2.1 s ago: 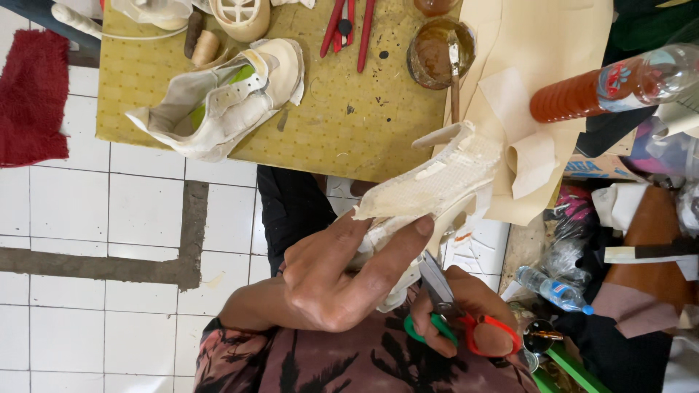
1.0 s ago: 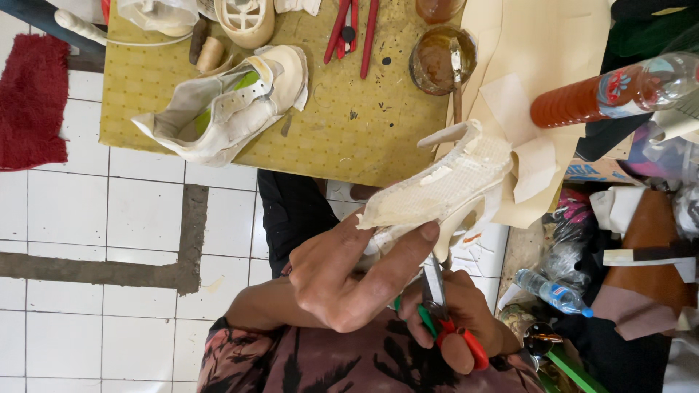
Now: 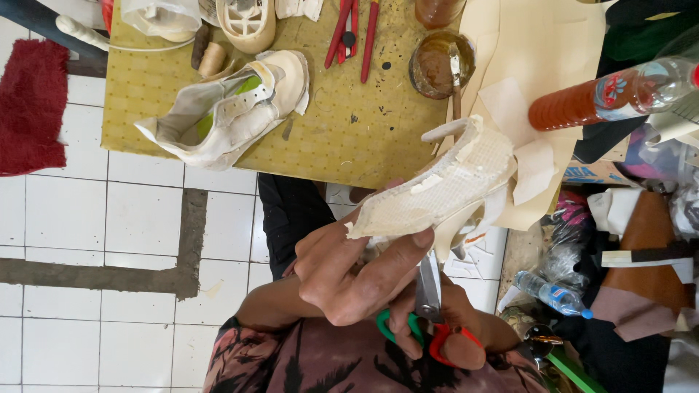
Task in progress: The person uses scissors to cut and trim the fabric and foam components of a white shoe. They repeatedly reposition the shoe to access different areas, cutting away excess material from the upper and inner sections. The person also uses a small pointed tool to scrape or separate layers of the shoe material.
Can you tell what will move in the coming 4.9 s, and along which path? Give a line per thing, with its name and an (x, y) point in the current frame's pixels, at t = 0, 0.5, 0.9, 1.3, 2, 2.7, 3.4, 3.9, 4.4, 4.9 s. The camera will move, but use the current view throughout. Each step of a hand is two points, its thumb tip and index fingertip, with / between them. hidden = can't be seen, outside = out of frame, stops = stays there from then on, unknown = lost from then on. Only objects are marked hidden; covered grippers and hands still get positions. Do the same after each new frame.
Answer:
white shoe with peeled, loose panels: (439, 191) (436, 190) (434, 176) (458, 177) (439, 178) (419, 189) (413, 195) (412, 201) (464, 199) (431, 230)
scissors with red and green handles: (430, 312) (425, 308) (425, 302) (606, 232) (572, 211) (573, 229) (563, 217) (570, 207) (610, 163) (431, 135)
left hand: (414, 315)/(427, 236) (396, 320)/(422, 235) (410, 213)/(420, 221) (419, 217)/(434, 197) (393, 224)/(406, 209) (439, 238)/(435, 242) (400, 245)/(389, 242) (412, 237)/(422, 237) (399, 298)/(424, 263) (422, 252)/(387, 165)
right hand: (478, 361)/(404, 350) (465, 364)/(387, 331) (466, 352)/(386, 324) (546, 250)/(591, 220) (527, 199)/(596, 193) (446, 252)/(520, 220) (518, 211)/(486, 158) (498, 197)/(509, 178) (528, 184)/(571, 147) (404, 206)/(405, 157)

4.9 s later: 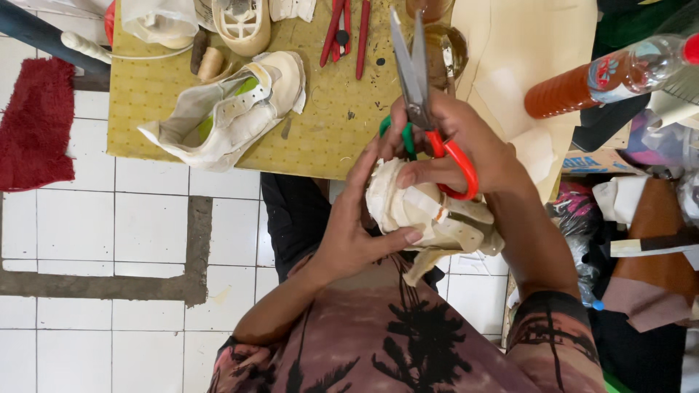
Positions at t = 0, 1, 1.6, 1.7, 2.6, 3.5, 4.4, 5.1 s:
white shoe with peeled, loose panels: (426, 213) (391, 169) (404, 193) (407, 190) (405, 194) (393, 193) (399, 168) (372, 162)
scissors with red and green handles: (421, 118) (434, 168) (435, 182) (444, 187) (454, 181) (427, 174) (465, 230) (503, 190)
left hand: (419, 236)/(380, 151) (417, 247)/(359, 201) (407, 266)/(379, 217) (410, 262)/(380, 211) (414, 267)/(407, 233) (381, 233)/(386, 216) (372, 222)/(360, 171) (344, 220)/(293, 170)
right hand: (398, 190)/(397, 141) (412, 214)/(419, 164) (439, 253)/(424, 192) (440, 255)/(426, 189) (440, 254)/(412, 170) (410, 238)/(406, 162) (400, 225)/(454, 174) (452, 216)/(501, 162)

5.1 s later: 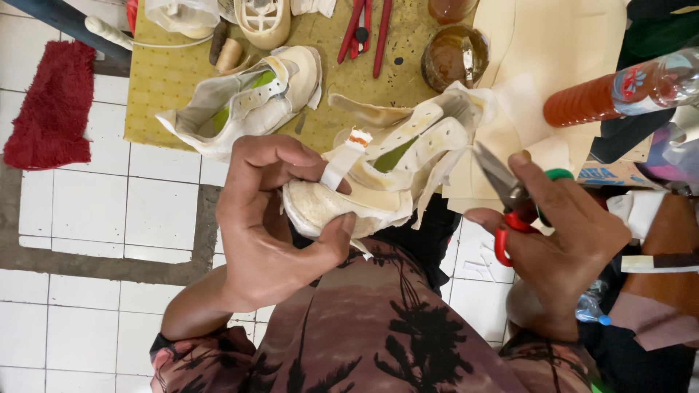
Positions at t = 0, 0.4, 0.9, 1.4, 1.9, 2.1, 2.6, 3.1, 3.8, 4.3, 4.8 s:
white shoe with peeled, loose panels: (388, 166) (411, 181) (421, 187) (428, 189) (430, 188) (430, 188) (437, 190) (441, 193) (448, 193) (457, 190) (460, 190)
scissors with red and green handles: (518, 201) (483, 249) (482, 253) (488, 256) (491, 260) (492, 260) (495, 264) (495, 269) (498, 273) (497, 278) (497, 283)
left hand: (355, 223)/(308, 170) (371, 228)/(330, 168) (379, 245)/(340, 182) (382, 250)/(345, 182) (390, 253)/(354, 187) (391, 255)/(356, 188) (396, 258)/(368, 194) (409, 265)/(375, 202) (408, 267)/(381, 213) (416, 279)/(389, 227) (419, 302)/(394, 241)
right hand: (463, 224)/(518, 172) (456, 260)/(491, 229) (462, 263)/(494, 235) (479, 268)/(499, 239) (477, 271)/(502, 242) (483, 271)/(502, 241) (486, 277)/(506, 248) (484, 282)/(506, 249) (488, 278)/(510, 256) (483, 286)/(508, 259) (483, 286)/(509, 265)

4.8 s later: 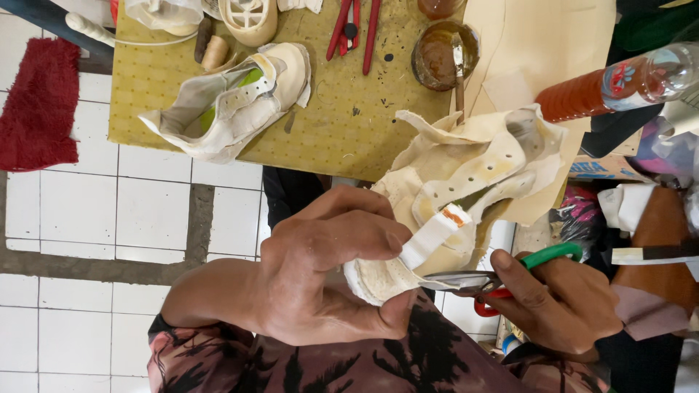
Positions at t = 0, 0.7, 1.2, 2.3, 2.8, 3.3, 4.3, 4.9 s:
white shoe with peeled, loose panels: (453, 194) (457, 192) (468, 180) (479, 171) (470, 171) (447, 174) (435, 182) (450, 165)
scissors with red and green handles: (491, 282) (491, 286) (492, 290) (495, 296) (493, 285) (488, 264) (482, 265) (490, 286)
left hand: (413, 310)/(387, 248) (415, 311)/(384, 281) (421, 316)/(393, 299) (414, 320)/(407, 324) (419, 304)/(399, 297) (413, 288)/(385, 267) (413, 283)/(396, 288) (382, 308)/(381, 333)
right hand: (478, 285)/(503, 264) (479, 288)/(496, 263) (482, 301)/(502, 265) (482, 304)/(501, 272) (463, 308)/(489, 256) (461, 296)/(510, 286) (452, 288)/(476, 247) (477, 300)/(494, 260)

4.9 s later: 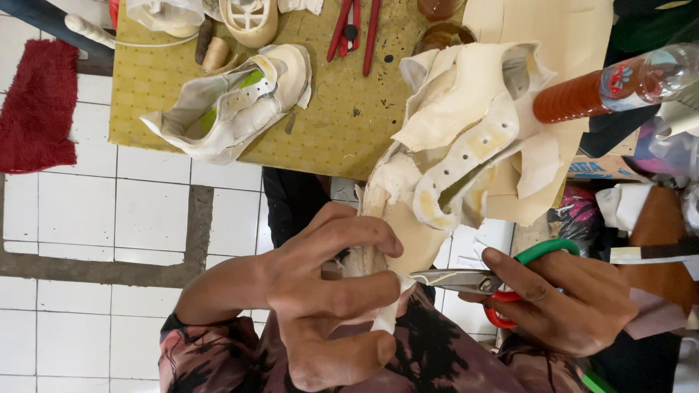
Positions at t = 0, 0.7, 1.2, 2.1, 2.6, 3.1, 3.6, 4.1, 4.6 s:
white shoe with peeled, loose panels: (450, 164) (461, 170) (459, 174) (389, 215) (381, 204) (379, 195) (379, 202) (368, 197) (381, 202)
scissors with red and green handles: (489, 284) (485, 287) (490, 284) (466, 182) (459, 165) (473, 152) (481, 166) (468, 238) (478, 248)
left hand: (383, 305)/(383, 329) (399, 333)/(393, 335) (393, 330)/(400, 368) (395, 230)/(355, 152) (394, 245)/(377, 128) (393, 228)/(382, 146) (395, 233)/(376, 175) (355, 235)/(299, 184) (360, 242)/(303, 188)
right hand: (476, 298)/(494, 258) (456, 308)/(483, 261) (462, 308)/(487, 259) (430, 223)/(451, 180) (408, 224)/(436, 151) (411, 228)/(453, 129) (420, 238)/(459, 153) (440, 252)/(476, 216) (451, 255)/(475, 229)

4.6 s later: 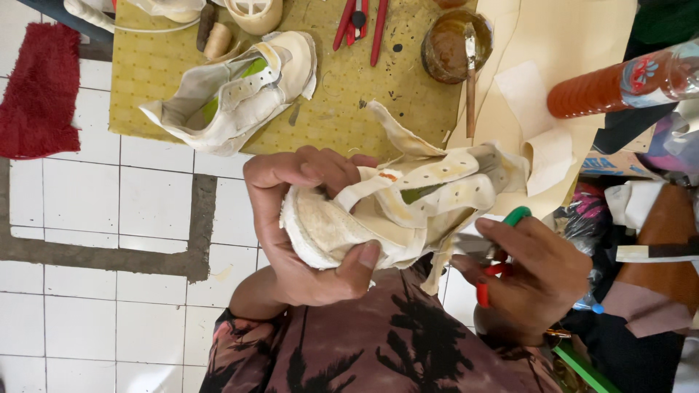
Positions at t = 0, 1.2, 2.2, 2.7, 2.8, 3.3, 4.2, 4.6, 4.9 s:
white shoe with peeled, loose panels: (393, 205) (431, 195) (425, 192) (421, 195) (411, 191) (404, 197) (447, 140) stops
scissors with red and green handles: (489, 249) (505, 269) (487, 277) (470, 276) (486, 266) (495, 262) (501, 169) (513, 192) (513, 186)
left hand: (370, 246)/(311, 189) (412, 255)/(357, 208) (409, 239)/(367, 188) (408, 237)/(367, 189) (396, 236)/(351, 182) (394, 232)/(346, 177) (407, 219)/(377, 174) (400, 199)/(406, 158) (402, 196)/(413, 170)
right hand: (460, 255)/(487, 230) (432, 261)/(517, 212) (526, 248)/(450, 223) (412, 260)/(582, 214) (426, 248)/(584, 210) (415, 252)/(543, 191) (446, 194)/(457, 158) (442, 189)/(466, 195) (432, 198)/(457, 209)

